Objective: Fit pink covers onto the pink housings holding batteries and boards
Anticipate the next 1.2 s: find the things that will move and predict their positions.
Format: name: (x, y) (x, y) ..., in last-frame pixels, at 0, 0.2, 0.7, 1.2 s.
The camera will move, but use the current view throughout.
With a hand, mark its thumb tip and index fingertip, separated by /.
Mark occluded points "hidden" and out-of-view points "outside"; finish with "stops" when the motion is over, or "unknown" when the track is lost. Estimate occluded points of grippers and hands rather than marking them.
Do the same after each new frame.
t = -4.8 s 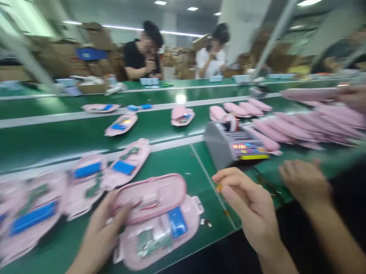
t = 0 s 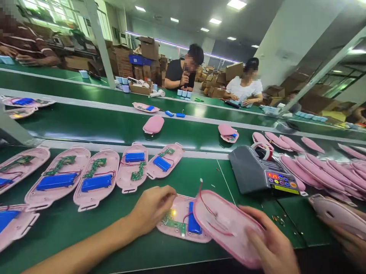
pink oval cover with wire: (229, 227) (201, 194) (199, 193) (184, 190)
left hand: (173, 194)/(176, 199) (171, 191)/(177, 195) (173, 188)/(173, 183) (176, 186)/(173, 183)
right hand: (251, 225)/(243, 212) (215, 187)/(207, 183) (211, 187)/(205, 185) (269, 196)/(262, 198)

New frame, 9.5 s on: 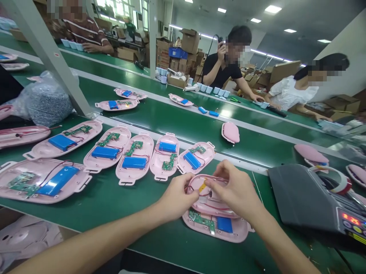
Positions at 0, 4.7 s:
pink oval cover with wire: (210, 195) (221, 128)
left hand: (201, 192)/(203, 187) (211, 191)/(212, 190)
right hand: (208, 180)/(213, 176) outside/(300, 256)

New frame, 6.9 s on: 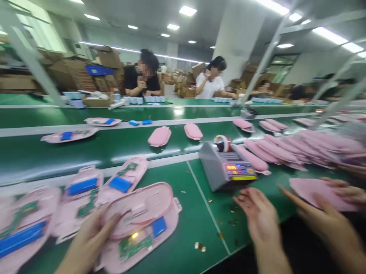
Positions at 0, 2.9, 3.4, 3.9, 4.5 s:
right hand: (276, 195)/(268, 194) (245, 176)/(246, 180) (251, 182)/(245, 181) (250, 183)/(244, 182) (245, 181)/(243, 179)

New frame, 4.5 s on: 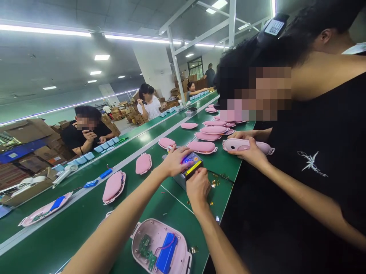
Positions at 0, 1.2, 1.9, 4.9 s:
pink housing with battery and board: (160, 248) (160, 248) (160, 248) outside
left hand: (195, 162)/(195, 152) (181, 155)/(184, 151) unknown
right hand: (197, 173)/(196, 172) (220, 196)/(216, 202) (194, 209)/(180, 206) unknown

